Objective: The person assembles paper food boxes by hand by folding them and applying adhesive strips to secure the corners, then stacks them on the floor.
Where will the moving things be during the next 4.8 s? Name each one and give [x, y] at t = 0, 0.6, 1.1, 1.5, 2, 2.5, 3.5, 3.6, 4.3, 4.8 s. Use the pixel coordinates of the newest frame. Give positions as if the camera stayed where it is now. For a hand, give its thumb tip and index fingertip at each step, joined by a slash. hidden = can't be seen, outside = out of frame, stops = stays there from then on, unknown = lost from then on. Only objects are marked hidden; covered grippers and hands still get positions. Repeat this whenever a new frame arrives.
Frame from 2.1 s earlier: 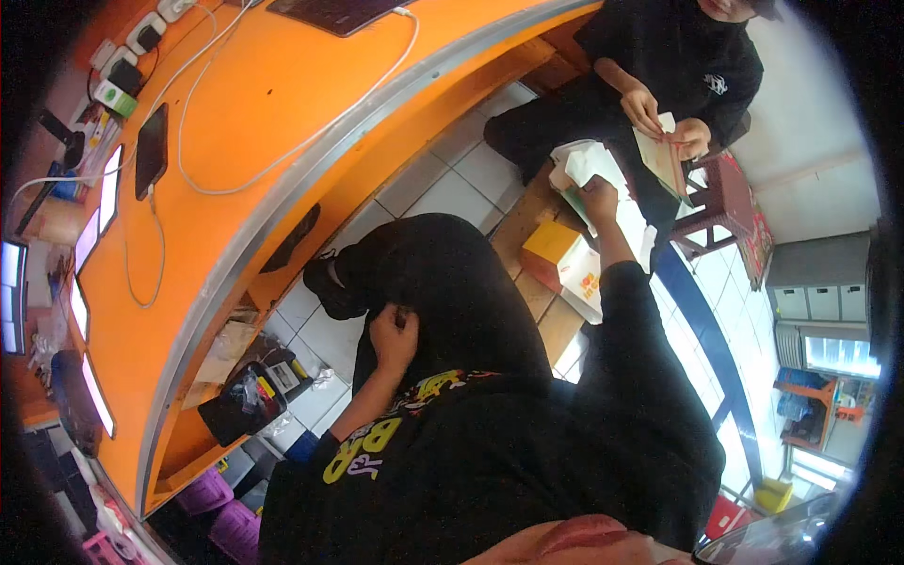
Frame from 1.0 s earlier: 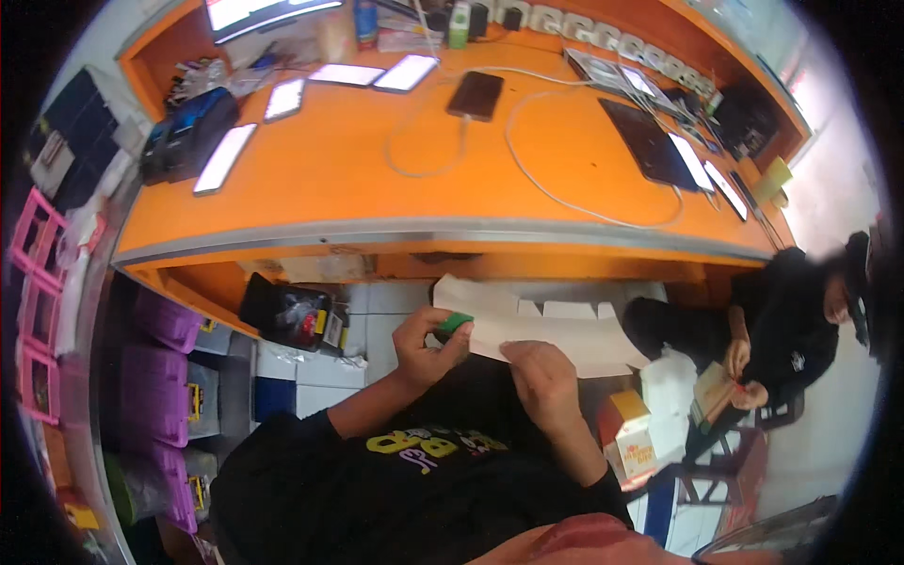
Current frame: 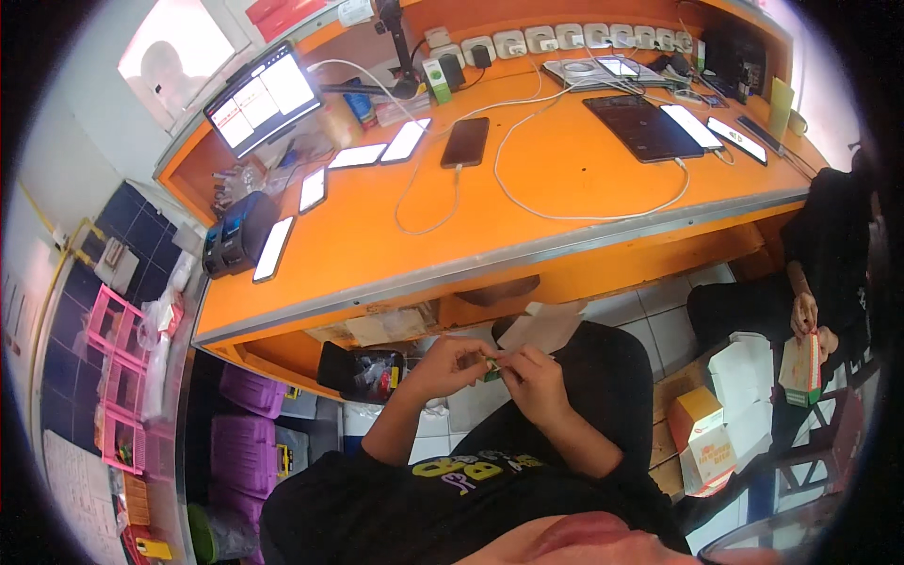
printed paper food box: [534, 335] [509, 331] [484, 350] [483, 348] [483, 349] [490, 340] [484, 326] [480, 327] [476, 348] [485, 342]
left hand: [488, 370]/[495, 361] [486, 376]/[494, 362] [462, 366]/[457, 351] [483, 337]/[485, 329] [493, 347]/[486, 344] [503, 354]/[505, 345] [509, 361]/[506, 335] [514, 369]/[513, 335] [499, 348]/[498, 343] [501, 344]/[503, 340]
right hand: [504, 366]/[504, 362] [503, 370]/[505, 361] [535, 333]/[540, 312] [483, 374]/[501, 325] [513, 355]/[519, 353] [516, 346]/[522, 343] [521, 346]/[531, 323] [530, 343]/[536, 323] [524, 343]/[521, 333] [516, 347]/[517, 342]

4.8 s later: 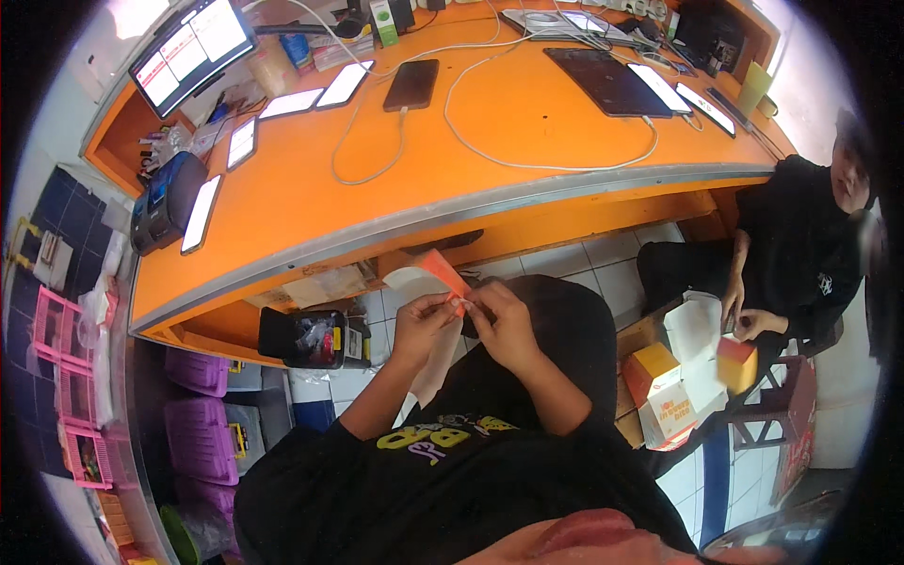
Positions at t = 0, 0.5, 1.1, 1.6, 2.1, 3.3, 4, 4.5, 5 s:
printed paper food box: [435, 299] [441, 297] [436, 291] [430, 286] [470, 310] [454, 305] [416, 309] [416, 316] [437, 299]
left hand: [452, 301]/[454, 296] [460, 311]/[462, 294] [449, 310]/[446, 298] [437, 302]/[434, 281] [457, 355]/[462, 346] [450, 299]/[453, 297] [463, 304]/[457, 294] [457, 307]/[454, 292] [440, 291]/[441, 289]
right hand: [471, 305]/[471, 299] [472, 302]/[475, 298] [465, 322]/[464, 306] [460, 329]/[448, 299] [492, 292]/[491, 288] [474, 317]/[477, 294] [480, 298]/[485, 299] [477, 309]/[481, 298] [466, 325]/[467, 299]

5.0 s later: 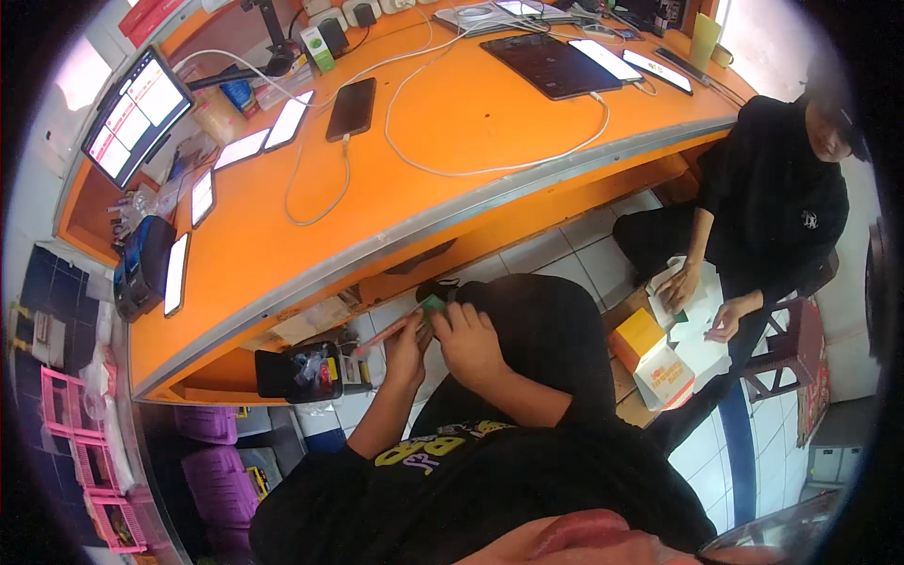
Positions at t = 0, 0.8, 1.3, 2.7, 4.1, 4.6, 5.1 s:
printed paper food box: [412, 319] [379, 317] [436, 334] [414, 332] [395, 316] [417, 321] [412, 326]
left hand: [414, 311]/[416, 308] [429, 318]/[421, 310] [490, 385]/[490, 359] [424, 315]/[416, 316] [427, 316]/[422, 309] [359, 306]/[382, 308] [365, 309]/[366, 321]
right hand: [446, 340]/[441, 314] [432, 369]/[435, 349] [438, 347]/[436, 312] [448, 315]/[450, 314] [432, 352]/[427, 312] [445, 322]/[448, 290] [447, 325]/[446, 323]

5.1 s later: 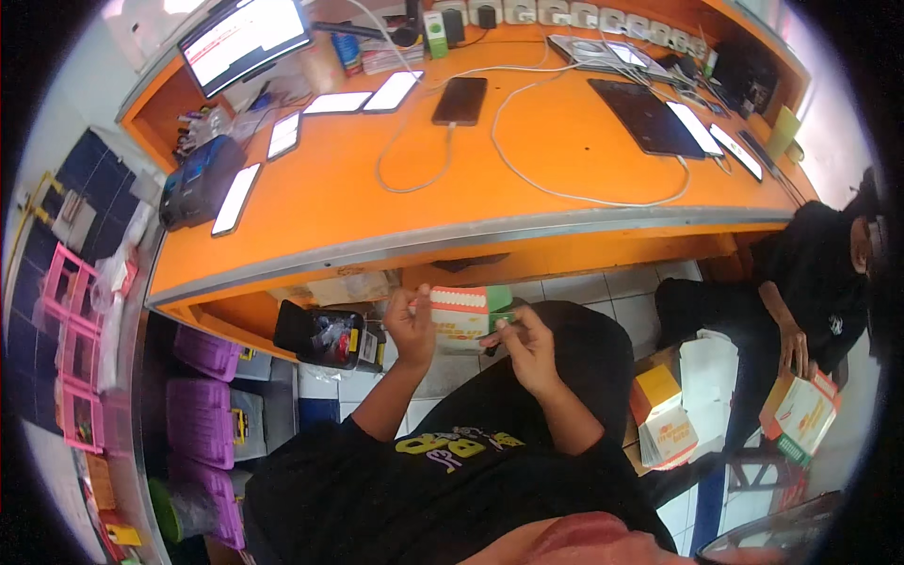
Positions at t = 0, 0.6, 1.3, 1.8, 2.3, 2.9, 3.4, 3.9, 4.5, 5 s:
printed paper food box: [463, 319] [502, 298] [509, 301] [509, 298] [494, 301] [476, 338] [477, 347] [498, 310] [478, 362] [504, 397]
left hand: [424, 290]/[420, 301] [480, 315]/[462, 305] [482, 328]/[488, 328] [484, 343]/[485, 338] [489, 342]/[489, 316] [478, 320]/[461, 295] [462, 303]/[459, 292] [464, 339]/[465, 296] [465, 337]/[476, 330] [478, 370]/[494, 372]
right hand: [496, 328]/[496, 325] [496, 335]/[498, 326] [496, 341]/[493, 335] [494, 344]/[500, 334] [504, 331]/[511, 314] [506, 312]/[517, 311] [503, 315]/[513, 311] [509, 325]/[505, 312] [498, 379]/[518, 311] [481, 423]/[452, 404]

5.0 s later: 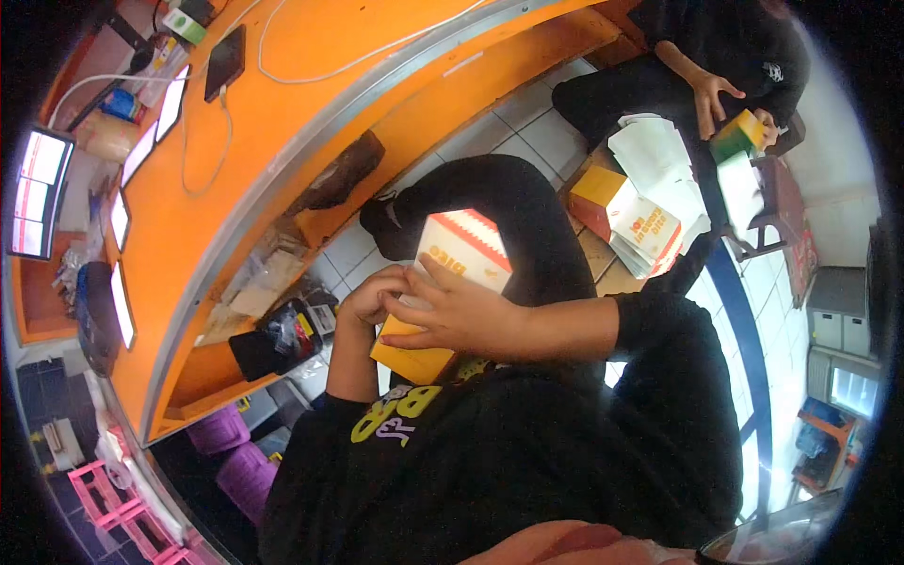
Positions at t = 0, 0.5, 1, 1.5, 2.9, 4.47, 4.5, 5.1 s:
printed paper food box: [445, 294] [492, 291] [616, 201] [623, 226] [629, 214] stops
printed paper food box: [661, 167] [661, 167] [661, 167] [661, 167] [655, 149] [659, 160] [662, 160] [457, 182]
left hand: [403, 285]/[419, 276] [417, 254]/[429, 253] [457, 271]/[457, 266] [454, 271]/[455, 265] [461, 267]/[460, 262] [456, 268]/[456, 264] [456, 269]/[456, 265] [439, 269]/[416, 258]
right hand: [432, 338]/[388, 339] [507, 350]/[456, 287] [607, 203]/[619, 159] [606, 248]/[628, 199] [645, 169]/[650, 169] [686, 160]/[676, 138] [690, 157]/[681, 134] [475, 275]/[453, 263]

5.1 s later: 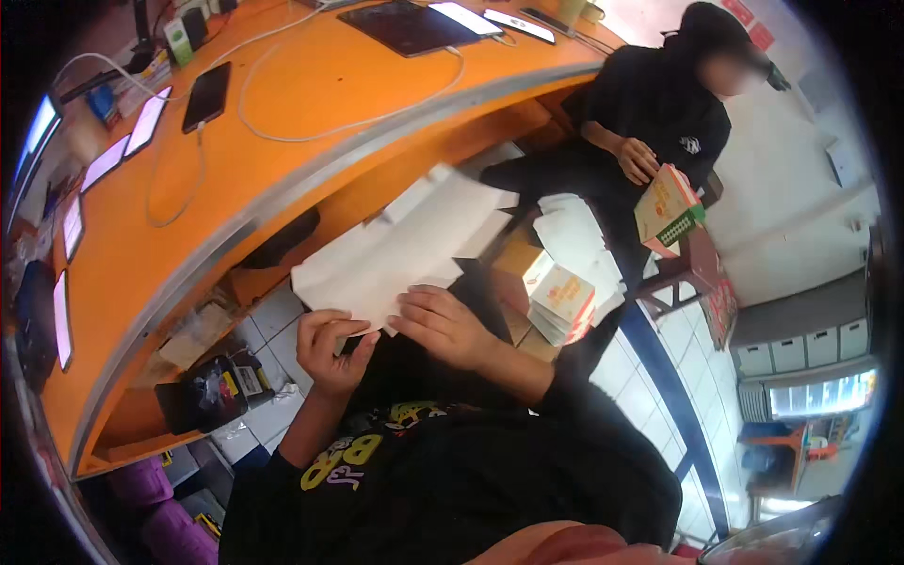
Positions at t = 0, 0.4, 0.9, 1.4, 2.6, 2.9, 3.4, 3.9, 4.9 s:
printed paper food box: [403, 254] [344, 271] [382, 264] [379, 256] [358, 262] [340, 266] [327, 299] [318, 293] [301, 287]
left hand: [378, 332]/[359, 320] [277, 309]/[257, 310] [326, 320]/[313, 305] [326, 323]/[326, 304] [336, 320]/[339, 297] [341, 336]/[347, 311] [298, 337]/[292, 316] [326, 311]/[321, 306] [338, 313]/[328, 298]
right hand: [411, 339]/[393, 326] [326, 331]/[309, 316] [355, 338]/[339, 318] [358, 335]/[341, 312] [364, 316]/[354, 299] [361, 311]/[351, 290] [383, 282]/[386, 252] [355, 316]/[352, 287] [354, 312]/[351, 297]

